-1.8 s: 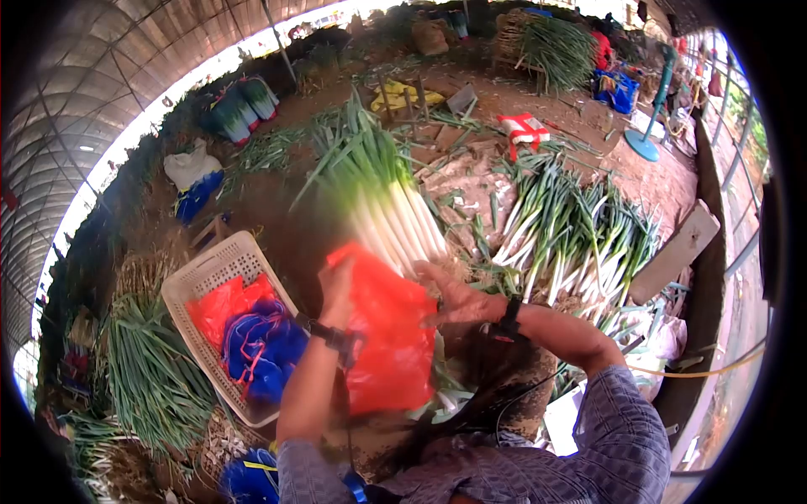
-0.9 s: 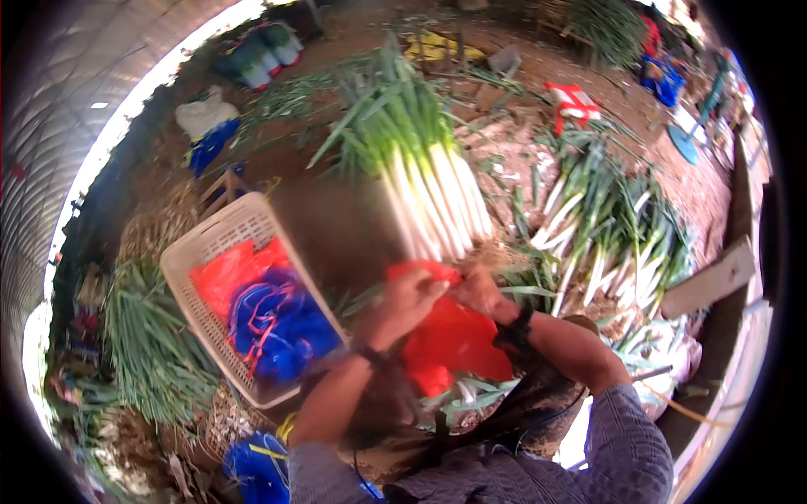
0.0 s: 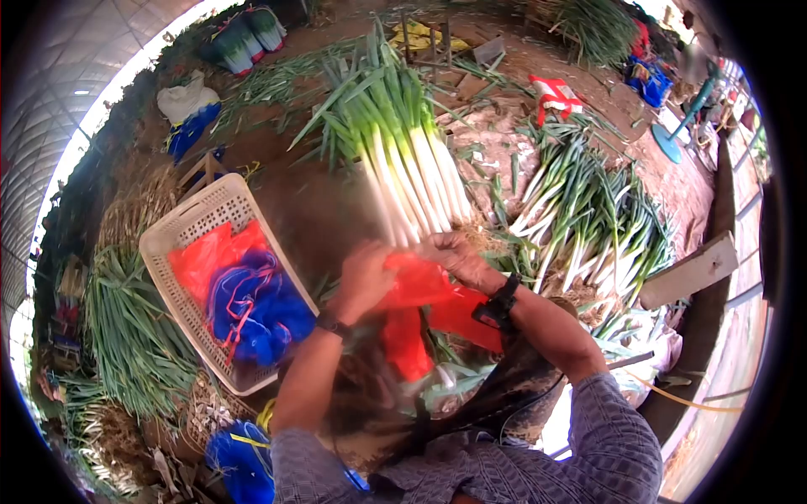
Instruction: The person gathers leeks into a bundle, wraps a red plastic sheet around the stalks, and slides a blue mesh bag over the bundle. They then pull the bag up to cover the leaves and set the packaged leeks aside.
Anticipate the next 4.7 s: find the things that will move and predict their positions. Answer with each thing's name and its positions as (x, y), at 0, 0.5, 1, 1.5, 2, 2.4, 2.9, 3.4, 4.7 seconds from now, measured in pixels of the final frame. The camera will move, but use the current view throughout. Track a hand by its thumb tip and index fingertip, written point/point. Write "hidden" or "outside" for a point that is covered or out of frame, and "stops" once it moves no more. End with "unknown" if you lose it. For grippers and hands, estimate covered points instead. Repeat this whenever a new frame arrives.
red plastic bag: (426, 287) (391, 279) (461, 272) (490, 285) (466, 286) (473, 278) hidden hidden (460, 244)
red plastic bag: (406, 343) (418, 350) (420, 368) (432, 351) (433, 329) (433, 312) (438, 292) (428, 297) (423, 290)
left hand: (394, 262)/(392, 251) (325, 264)/(324, 247) (384, 317)/(382, 309) (423, 303)/(426, 297) (429, 293)/(422, 287) (420, 277)/(414, 272) (399, 266)/(391, 260) (401, 281)/(390, 273) (392, 251)/(385, 243)
right hand: (424, 253)/(420, 251) (477, 271)/(477, 269) (547, 211)/(540, 206) (550, 256)/(543, 250) (507, 256)/(501, 258) (477, 253)/(475, 249) (479, 215)/(471, 214) stops

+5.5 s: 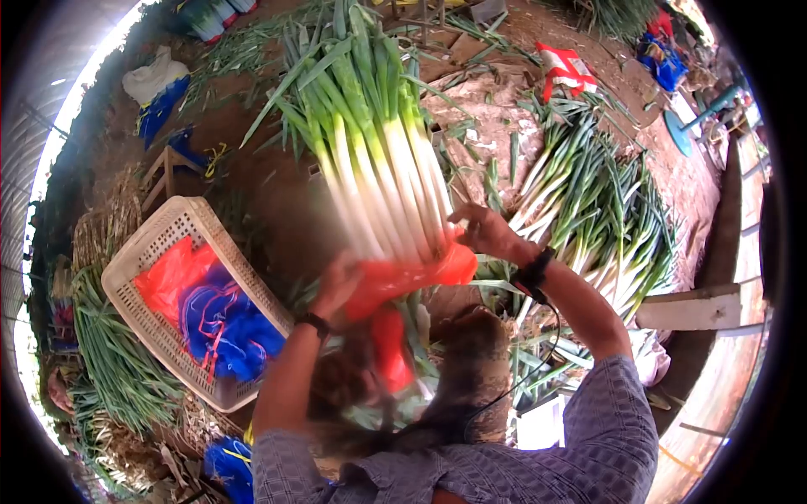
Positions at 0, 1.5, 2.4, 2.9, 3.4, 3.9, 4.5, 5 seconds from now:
red plastic bag: (390, 346) (384, 335) (384, 342) (379, 331) (157, 352) (221, 376) (236, 372) (240, 380)
blue mesh bag with red drawstring: (227, 328) (227, 328) (227, 328) (227, 328) (227, 328) (227, 328) (209, 315) (218, 314)
left hand: (358, 269)/(355, 260) (361, 264)/(359, 262) (364, 322)/(357, 319) (389, 340)/(386, 344) (177, 375)/(174, 371) (200, 368)/(186, 364) (201, 333)/(201, 338) (187, 320)/(186, 323)
right hand: (460, 237)/(451, 218) (442, 226)/(447, 227) (489, 274)/(484, 272) (484, 352)/(473, 342) (475, 399)/(480, 367) (340, 381)/(336, 373) (204, 292)/(206, 294) (324, 337)/(324, 334)

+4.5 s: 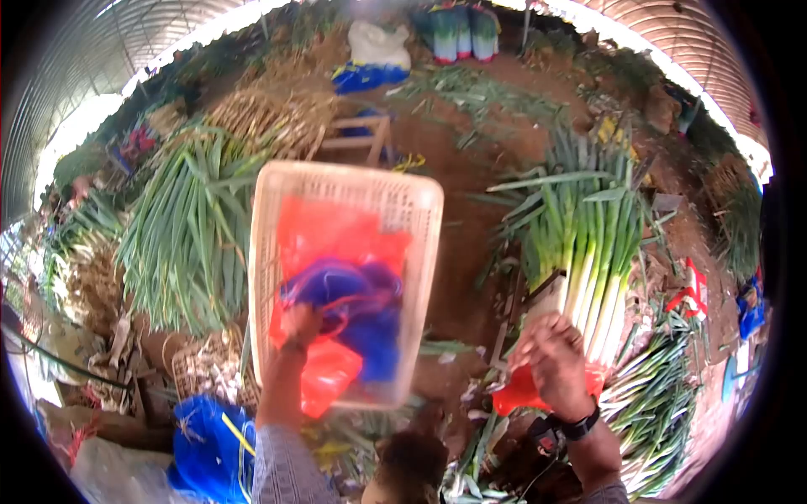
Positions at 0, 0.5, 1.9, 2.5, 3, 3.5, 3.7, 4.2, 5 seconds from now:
blue mesh bag with red drawstring: (347, 302) (355, 308) (309, 357) (240, 320) (366, 376) (461, 413) (443, 428) (463, 469) (596, 444)
left hand: (320, 309)/(311, 311) (312, 284)/(307, 285) (263, 247)/(263, 259) (115, 167)/(117, 173) (361, 458)/(358, 441) (422, 402)/(423, 382) (389, 384)/(399, 363) (457, 426)/(480, 406) outside/(535, 491)
right hand: (542, 333)/(538, 336) (499, 413)/(499, 410) (371, 331)/(368, 322) (396, 316)/(433, 268) (426, 261)/(403, 259) (599, 366)/(547, 406) (514, 417)/(508, 412) (540, 423)/(525, 401) (726, 373)/(721, 364)

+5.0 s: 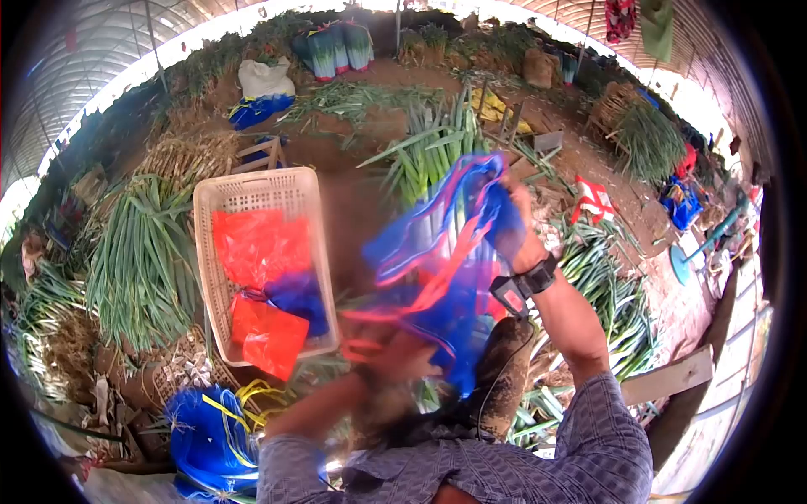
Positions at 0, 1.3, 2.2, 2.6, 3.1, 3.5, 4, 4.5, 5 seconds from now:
blue mesh bag with red drawstring: (441, 265) (499, 272) (468, 276) (452, 274) (498, 291) (469, 345) (470, 335) (472, 330) (475, 297)
left hand: (440, 363)/(446, 345) (441, 209)/(444, 203) (430, 205)/(423, 205) (392, 194)/(398, 196) (407, 298)/(411, 294) (403, 352)/(401, 343) (410, 323)/(407, 317) (411, 291)/(410, 292) (420, 254)/(421, 256)
right hand: (496, 168)/(482, 163) (550, 208)/(539, 203) (505, 237)/(490, 238) (525, 261)/(524, 260) (588, 254)/(587, 246) (537, 346)/(531, 347) (509, 309)/(507, 311) (501, 285)/(495, 289) (510, 264)/(507, 261)

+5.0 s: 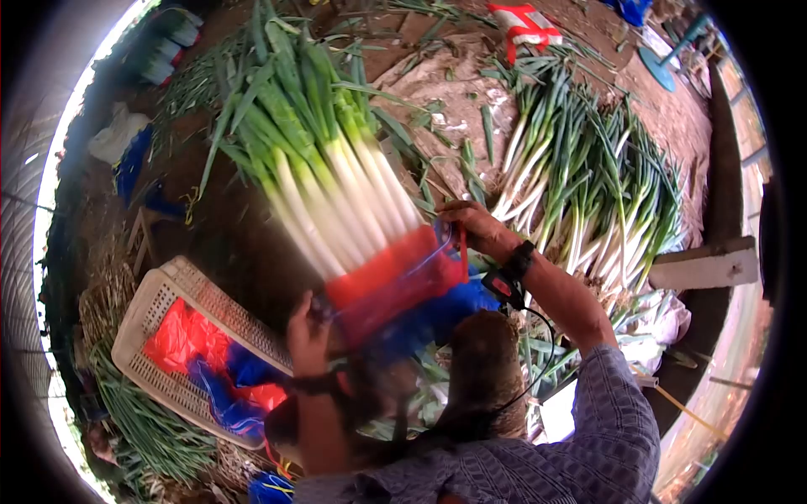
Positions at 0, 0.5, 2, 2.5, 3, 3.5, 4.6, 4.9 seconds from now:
red plastic bag: (393, 280) (393, 280) (400, 291) stops
blue mesh bag with red drawstring: (410, 309) (395, 299) (382, 260) (386, 258) (385, 262) (377, 256) (376, 248) (377, 245)
left hand: (306, 295)/(309, 295) (293, 286)/(298, 275) (298, 262)/(301, 252) (286, 239)/(287, 241) (309, 264)/(303, 262) (304, 271)/(310, 260) (287, 244)/(284, 244) (286, 250)/(286, 239)
right hand: (443, 218)/(438, 211) (433, 227)/(430, 214) (417, 179)/(403, 172) (411, 161)/(403, 158) (415, 184)/(416, 185) (411, 190)/(404, 182) (410, 161)/(403, 161) (407, 157)/(405, 154)

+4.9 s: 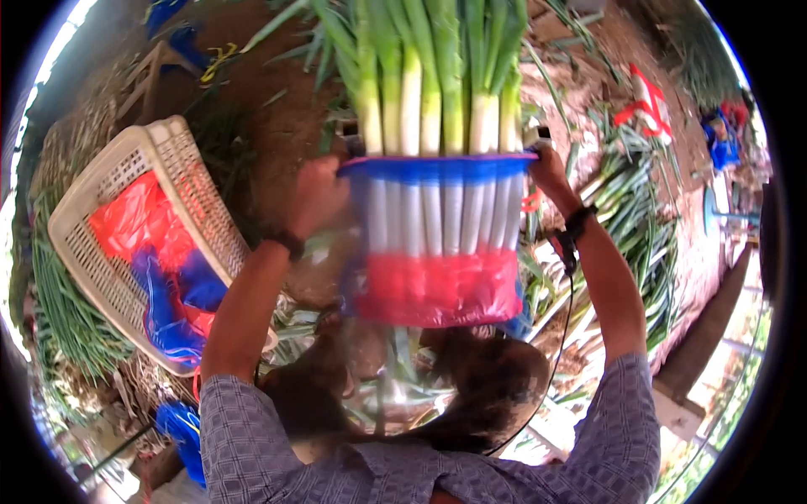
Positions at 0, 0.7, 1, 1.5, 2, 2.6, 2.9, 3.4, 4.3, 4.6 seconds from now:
red plastic bag: (436, 290) (445, 285) (448, 283) (436, 270) stops
bundle of leeks: (439, 120) (435, 121) (439, 117) (431, 83) stops
blue mesh bag with red drawstring: (436, 227) (439, 230) (441, 226) (439, 207) stops
blue mesh bag with red drawstring: (164, 315) (164, 315) (164, 315) (164, 315) (170, 312) (153, 273) stops
blue mesh bag with yellow drawstring: (183, 435) (183, 435) (183, 435) (183, 435) (183, 435) (183, 435) (174, 483) hidden hidden outside
left hand: (339, 182)/(342, 167) (344, 195)/(343, 184) (345, 180)/(346, 166) (228, 302)/(232, 290) (182, 344)/(175, 341) (198, 396)/(185, 389) (211, 458)/(208, 459) unknown
right hand: (525, 159)/(522, 153) (533, 179)/(528, 181) (535, 171)/(529, 168) (574, 206)/(576, 194) (504, 354)/(501, 359) (495, 336)/(495, 344) (473, 338)/(476, 342) (404, 364)/(409, 361) outside outside

